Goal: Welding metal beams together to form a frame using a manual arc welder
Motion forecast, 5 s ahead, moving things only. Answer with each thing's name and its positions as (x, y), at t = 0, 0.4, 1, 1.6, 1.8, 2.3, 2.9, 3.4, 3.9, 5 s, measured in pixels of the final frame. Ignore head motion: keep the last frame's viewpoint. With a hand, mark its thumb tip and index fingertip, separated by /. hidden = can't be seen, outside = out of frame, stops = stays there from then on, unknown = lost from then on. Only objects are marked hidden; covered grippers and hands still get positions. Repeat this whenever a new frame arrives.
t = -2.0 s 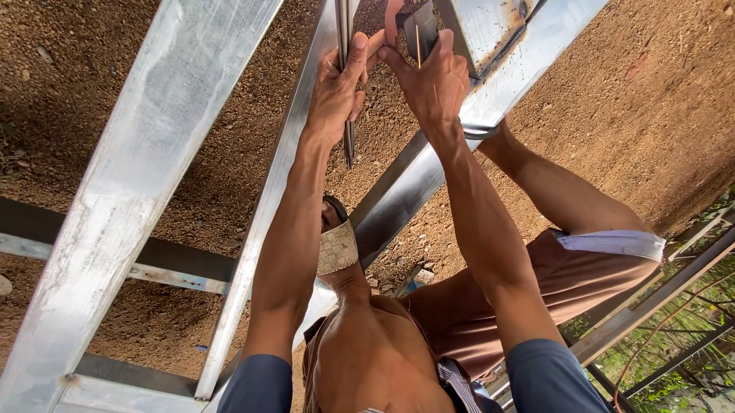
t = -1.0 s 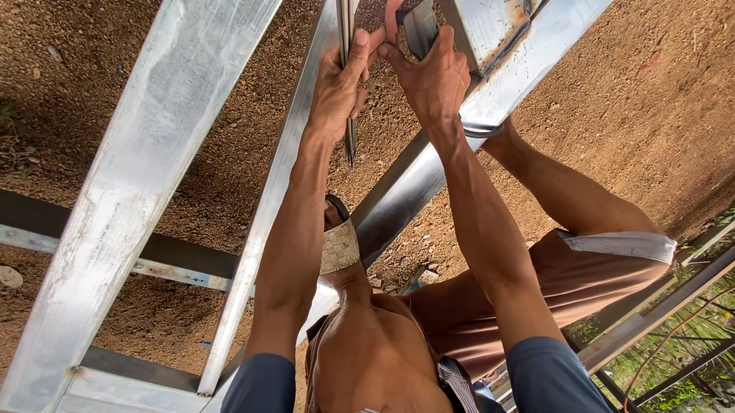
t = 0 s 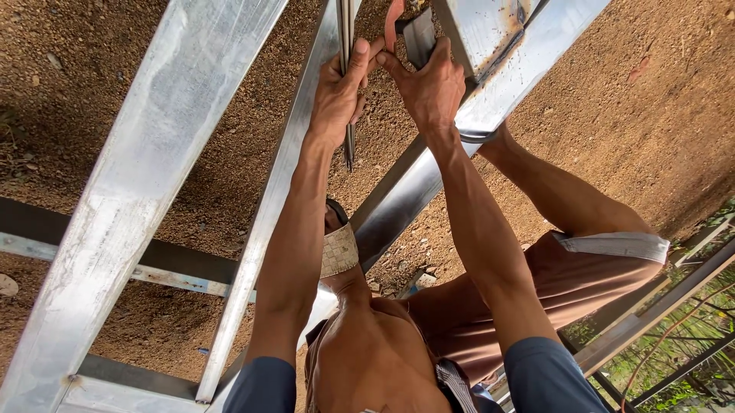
bundle of grey welding rods: (347, 57) (347, 58) (346, 57) (345, 57) (347, 55) (345, 53) (318, 86) (178, 159) (43, 199) (140, 139)
red electrode holder with cable: (415, 38) (413, 37) (417, 39) (414, 38) (422, 39) (416, 33) (518, 41) (627, 121) (441, 139) (478, 215)
left hand: (362, 51)/(361, 82) (363, 47)/(382, 39) (362, 54)/(362, 82) (359, 48)/(375, 52) (361, 47)/(360, 83) (359, 47)/(376, 52) (329, 89)/(345, 114) (190, 155)/(212, 151) (59, 191)/(113, 187) (207, 88)/(234, 83)
right hand: (379, 55)/(428, 61) (377, 55)/(431, 53) (379, 59)/(430, 63) (378, 56)/(434, 51) (379, 57)/(431, 61) (377, 55)/(431, 53) (477, 50)/(495, 65) (574, 143)/(592, 145) (418, 162)/(434, 158) (471, 268)/(453, 216)

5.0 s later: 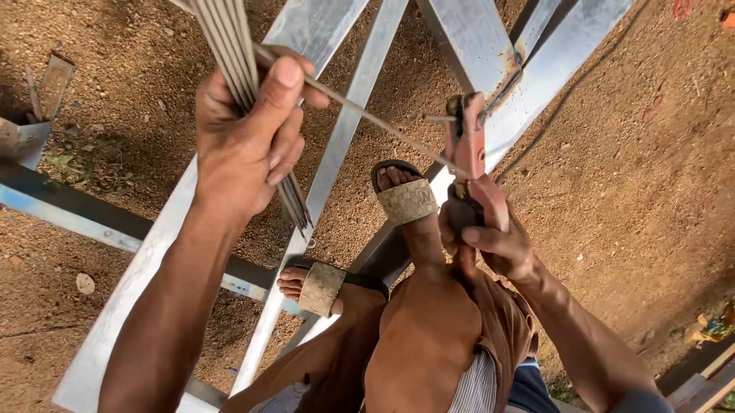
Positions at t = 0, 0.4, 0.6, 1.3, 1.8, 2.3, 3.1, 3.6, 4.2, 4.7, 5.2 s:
bundle of grey welding rods: (250, 103) outside outside outside outside outside (197, 324) outside (271, 382) (217, 402) (189, 392)
red electrode holder with cable: (469, 193) (392, 142) (293, 81) (268, 117) (262, 126) (255, 138) outside outside outside outside (138, 368)
single grey welding rod: (333, 95) (86, 126) hidden hidden hidden (64, 94) hidden hidden hidden outside (59, 410)
left hand: (288, 77)/(301, 76) outside outside outside unknown
right hand: (464, 234)/(450, 197) (393, 196)/(380, 169) (290, 96)/(299, 109) (295, 163)/(284, 161) (282, 165)/(261, 143) (276, 168)/(283, 183) outside outside outside outside (179, 371)/(133, 359)

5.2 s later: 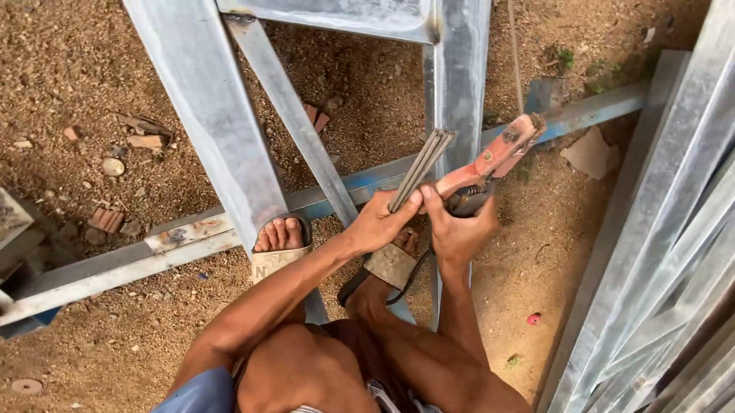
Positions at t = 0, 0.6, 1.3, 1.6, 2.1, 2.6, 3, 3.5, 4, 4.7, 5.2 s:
bundle of grey welding rods: (411, 184) (382, 186) (399, 141) (402, 137) (419, 127) (423, 128) (404, 130) (385, 144) (386, 140) (408, 139) (385, 152)
red electrode holder with cable: (473, 189) (435, 190) (446, 143) (451, 143) (478, 129) (491, 120) (471, 145) (450, 143) (452, 140) (475, 145) (444, 149)
single grey welding rod: (516, 55) (446, 81) (466, 35) (472, 38) hidden hidden hidden hidden hidden (513, 45) (468, 47)
left hand: (425, 192)/(406, 224) (397, 199)/(386, 224) (417, 161)/(405, 192) (414, 156)/(407, 187) (433, 145)/(429, 182) (436, 148)/(441, 181) (421, 149)/(424, 182) (406, 151)/(406, 181) (403, 153)/(405, 178) (410, 151)/(413, 180) (402, 163)/(404, 186)
right hand: (430, 189)/(475, 178) (399, 192)/(440, 188) (407, 151)/(450, 150) (410, 148)/(452, 146) (426, 138)/(475, 138) (438, 130)/(485, 136) (422, 138)/(473, 136) (408, 146)/(453, 144) (409, 143)/(449, 139) (464, 144)/(454, 151) (402, 152)/(448, 147)

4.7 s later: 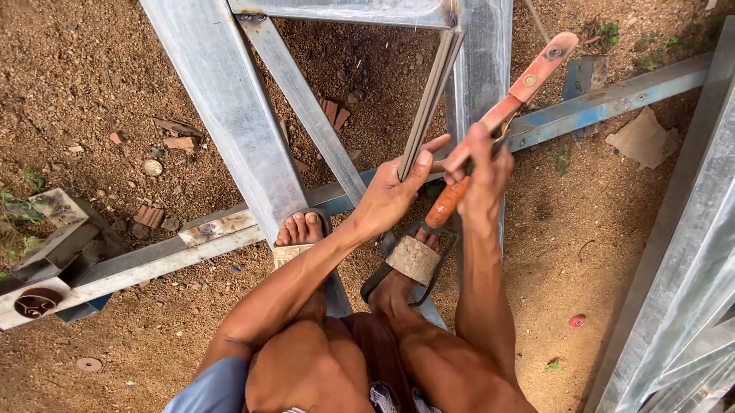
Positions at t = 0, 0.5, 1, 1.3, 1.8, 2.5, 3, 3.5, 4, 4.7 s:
bundle of grey welding rods: (419, 128) (393, 143) (390, 137) stops
red electrode holder with cable: (494, 132) (461, 137) (459, 131) stops
single grey welding rod: (535, 18) (485, 25) (480, 20) (489, 20) (487, 16) (492, 16) (493, 18) hidden hidden hidden
left hand: (420, 141)/(426, 171) (410, 153)/(414, 178) (407, 146)/(411, 169) (410, 146)/(414, 169) (407, 145)/(417, 164) (407, 151)/(424, 160) stops
right hand: (481, 131)/(472, 139) (416, 142)/(466, 135) (413, 133)/(465, 132) (414, 135)/(464, 130) (415, 131)/(464, 125) (419, 136)/(464, 129) (419, 136)/(463, 129) (419, 135)/(466, 127) (419, 136)/(464, 130) (417, 136)/(463, 133)

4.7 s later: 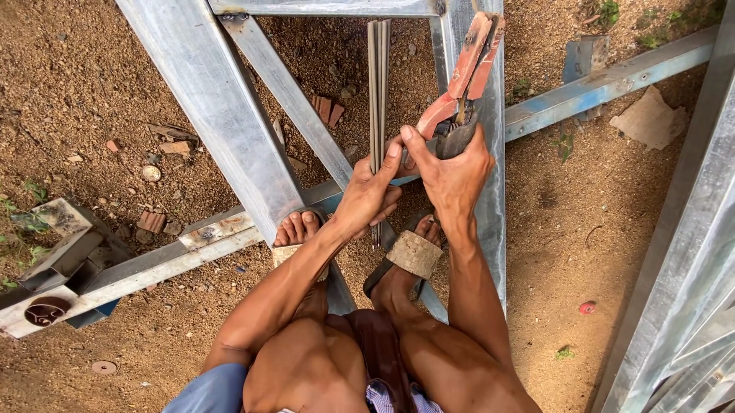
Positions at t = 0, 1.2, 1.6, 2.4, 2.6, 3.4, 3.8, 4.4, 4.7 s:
left hand: (397, 147)/(416, 152) (400, 142)/(421, 146) (398, 145)/(417, 158) (399, 148)/(418, 144) (399, 146)/(418, 149) (400, 147)/(408, 169) (401, 146)/(417, 161) (400, 146)/(405, 173) (401, 147)/(404, 175)

